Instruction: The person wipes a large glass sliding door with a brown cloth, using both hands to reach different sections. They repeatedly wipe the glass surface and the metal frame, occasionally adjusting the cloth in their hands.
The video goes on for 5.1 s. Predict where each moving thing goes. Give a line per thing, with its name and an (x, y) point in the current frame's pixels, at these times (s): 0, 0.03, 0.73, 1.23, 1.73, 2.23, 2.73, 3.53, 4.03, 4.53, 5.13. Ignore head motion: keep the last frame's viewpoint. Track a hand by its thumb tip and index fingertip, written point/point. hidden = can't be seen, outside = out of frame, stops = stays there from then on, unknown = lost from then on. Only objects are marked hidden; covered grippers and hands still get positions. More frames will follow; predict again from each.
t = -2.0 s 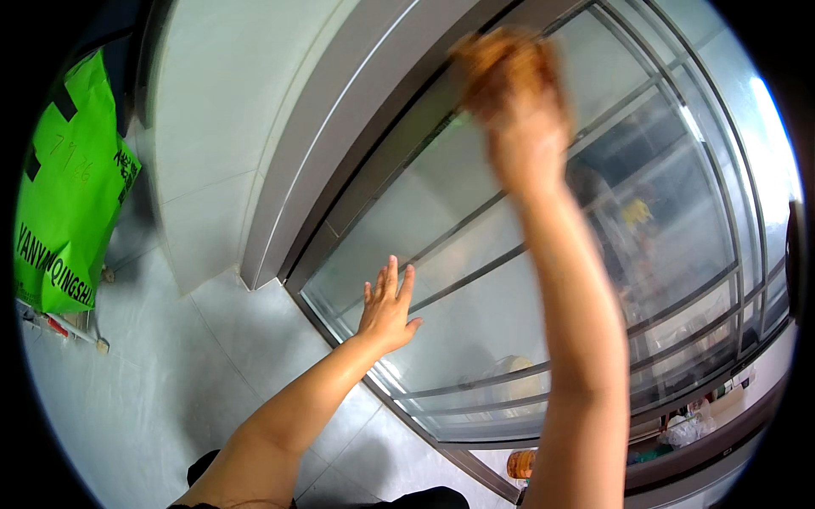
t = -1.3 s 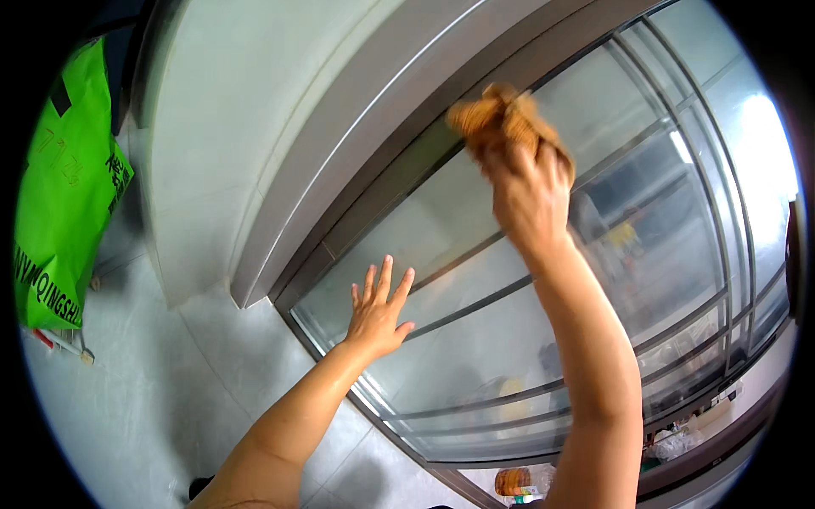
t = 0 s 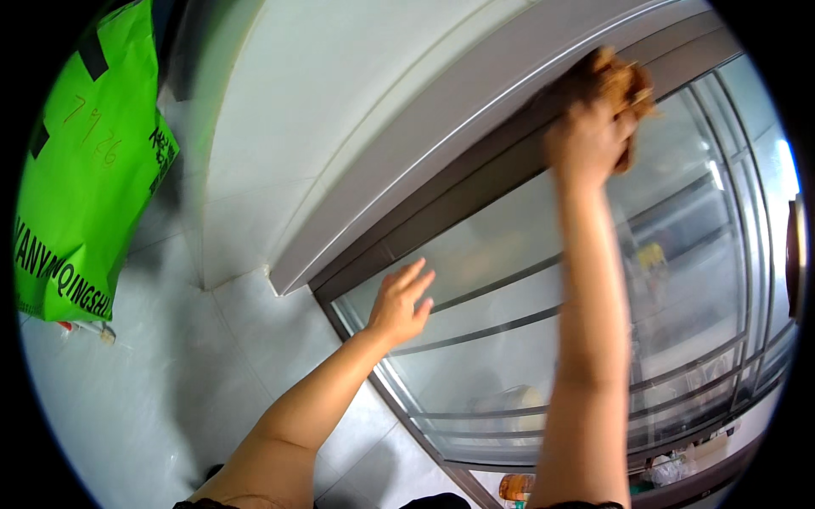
brown cleaning cloth: (616, 97) (591, 116) (397, 242) (365, 269) (371, 286) (349, 305) (544, 276) (630, 340) (369, 315) (424, 347) (416, 297)
left hand: (429, 304)/(433, 276) (422, 295)/(424, 270) (348, 280)/(348, 259) (319, 280)/(319, 278) (332, 280)/(332, 277) (318, 271)/(329, 277) (341, 275)/(353, 279) (404, 285)/(386, 281) (403, 279)/(386, 282) (388, 272)/(385, 289) (388, 277)/(379, 259)
right hand: (574, 120)/(578, 106) (544, 143)/(548, 135) (394, 276)/(399, 267) (349, 284)/(352, 279) (375, 317)/(370, 311) (344, 329)/(345, 322) (517, 297)/(524, 273) (611, 353)/(624, 338) (362, 339)/(359, 333) (417, 371)/(415, 363) (406, 334)/(407, 323)

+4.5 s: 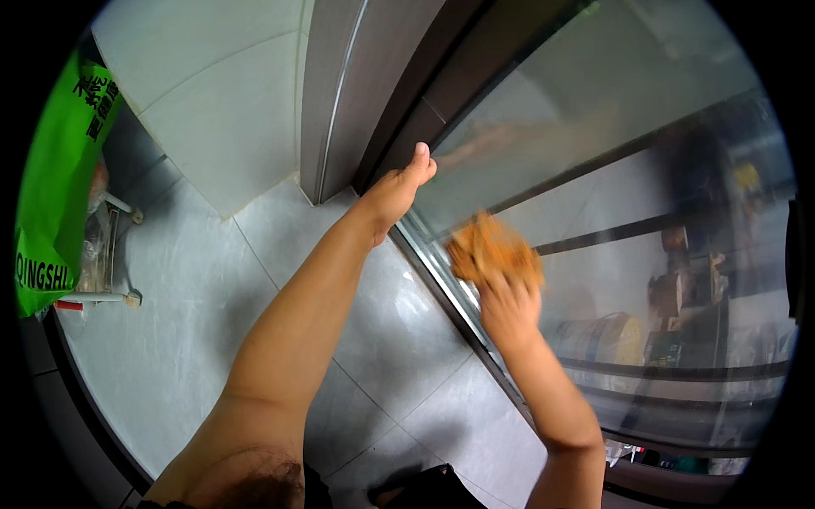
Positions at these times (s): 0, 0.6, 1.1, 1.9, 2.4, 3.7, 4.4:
brown cleaning cloth: (494, 253) (475, 180) (439, 186) (438, 164) (471, 195) (755, 279) hidden
left hand: (421, 140)/(429, 173) (427, 152)/(409, 128) (433, 124)/(412, 86) (394, 137)/(404, 103) (409, 148)/(392, 112) (442, 154)/(380, 100) (525, 237)/(509, 152)
right hand: (484, 288)/(481, 276) (465, 234)/(466, 219) (442, 235)/(439, 232) (421, 205)/(426, 195) (449, 243)/(451, 226) (704, 295)/(734, 269) unknown

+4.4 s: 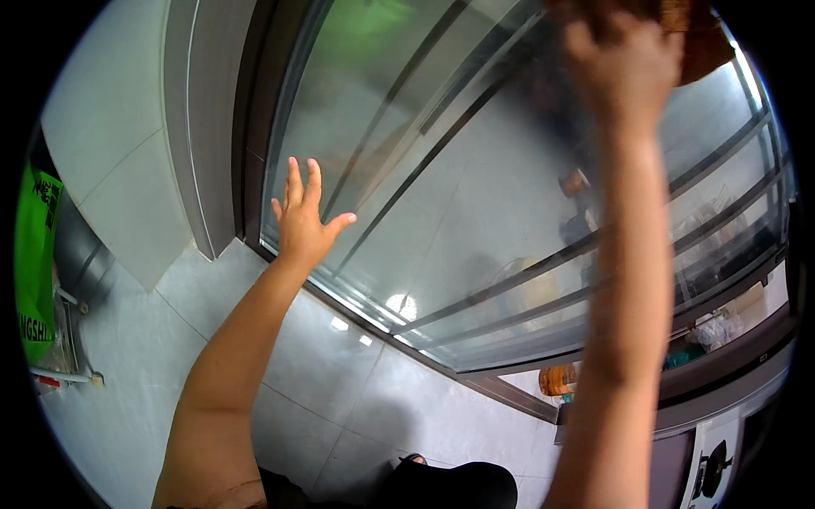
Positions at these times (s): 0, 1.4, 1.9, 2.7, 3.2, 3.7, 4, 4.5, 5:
brown cleaning cloth: (662, 32) (556, 37) outside (469, 307) (523, 249) (382, 325) (400, 339) (435, 349) (418, 339)
left hand: (351, 217)/(312, 160) (354, 223)/(321, 160) (348, 222)/(314, 162) (358, 218)/(326, 160) (345, 206)/(316, 156) (331, 200)/(311, 151) (339, 205)/(319, 153) (339, 203)/(319, 152) (327, 203)/(300, 154)
right hand: (566, 32)/(584, 19) (555, 77)/(574, 78) (471, 64)/(494, 45) (467, 331)/(459, 305) (482, 267)/(494, 242) (397, 347)/(390, 335) (402, 336)/(397, 335) (447, 367)/(428, 356) (433, 360)/(423, 348)

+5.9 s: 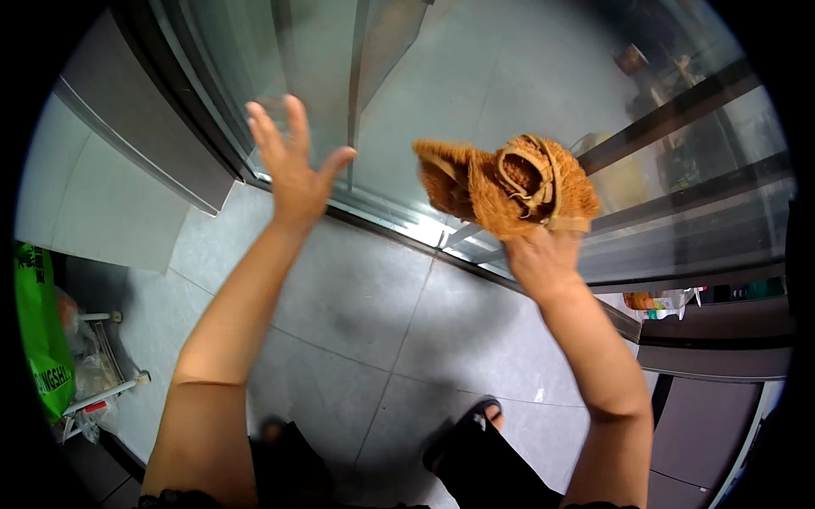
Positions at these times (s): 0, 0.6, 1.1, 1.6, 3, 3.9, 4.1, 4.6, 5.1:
brown cleaning cloth: (512, 186) (583, 146) (516, 199) (460, 245) (461, 229) (481, 297) (500, 326) (491, 383) (523, 372)
left hand: (354, 152)/(292, 96) (386, 191)/(350, 137) (387, 191)/(355, 136) (383, 196)/(353, 138) (465, 242)/(459, 239) (507, 319)/(482, 311) (516, 352)/(486, 339) (517, 350)/(510, 339) (545, 340)/(537, 333)
right hand: (508, 225)/(500, 187) (539, 177)/(553, 135) (509, 216)/(511, 181) (456, 269)/(444, 251) (679, 289)/(703, 288) (596, 282)/(514, 268) (594, 286)/(506, 271) (613, 292)/(530, 278) (623, 303)/(544, 289)

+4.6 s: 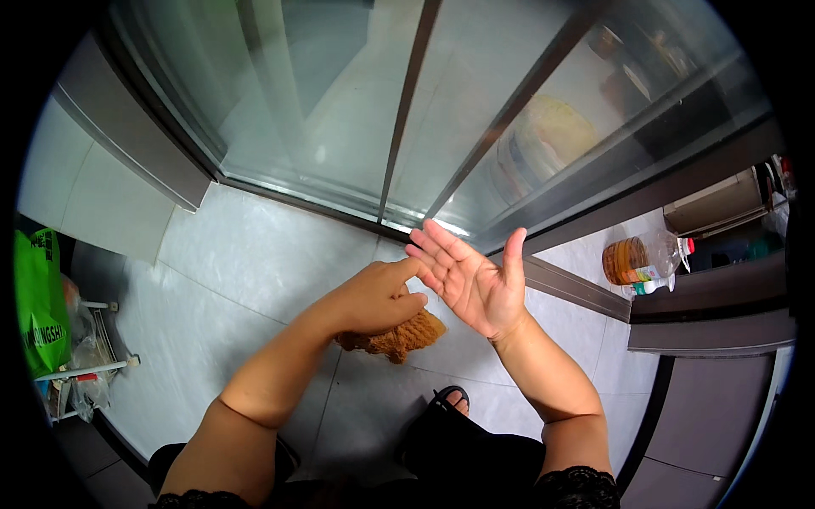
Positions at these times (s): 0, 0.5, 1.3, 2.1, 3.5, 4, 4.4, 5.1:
brown cleaning cloth: (400, 335) (433, 322) (439, 329) (587, 309) (592, 227) (598, 254) (544, 299) (504, 216)
left hand: (423, 298)/(420, 290) (451, 286)/(444, 280) (464, 262)/(467, 272) (614, 272)/(609, 273) (587, 194)/(572, 186) (601, 223)/(592, 217) (544, 253)/(538, 247) (457, 236)/(456, 205)
right hand: (525, 227)/(426, 222) (541, 239)/(441, 231) (523, 252)/(466, 281) (607, 276)/(597, 276) (580, 157)/(573, 147) (598, 191)/(595, 163) (564, 308)/(575, 256) (482, 227)/(484, 214)

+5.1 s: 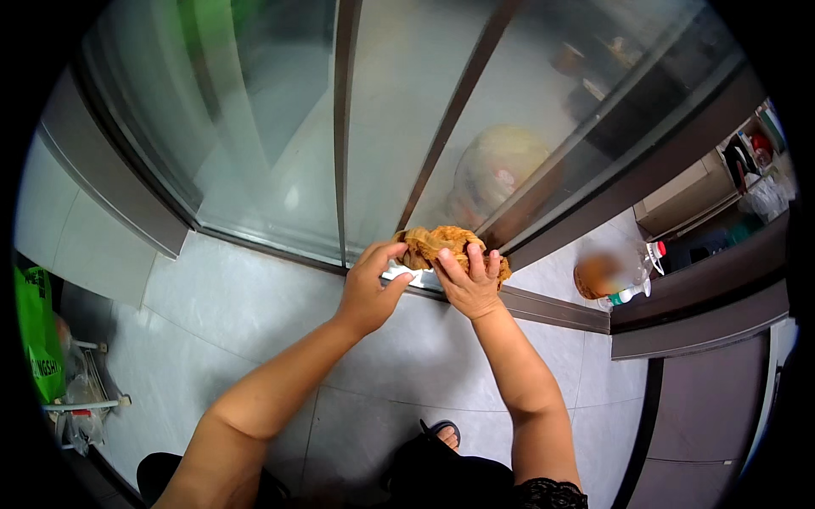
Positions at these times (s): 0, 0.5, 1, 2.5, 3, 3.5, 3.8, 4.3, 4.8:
brown cleaning cloth: (452, 252) (450, 249) (580, 140) outside outside (409, 181) hidden (398, 160) outside
left hand: (407, 275)/(403, 247) (342, 231)/(333, 196) (325, 231)/(317, 181) (334, 237)/(322, 184) (333, 239)/(325, 187) (346, 238)/(340, 186) (343, 239)/(332, 189) (346, 233)/(345, 187) (349, 236)/(345, 188)
right hand: (435, 263)/(435, 252) (462, 262)/(457, 251) (595, 133)/(623, 103) unknown

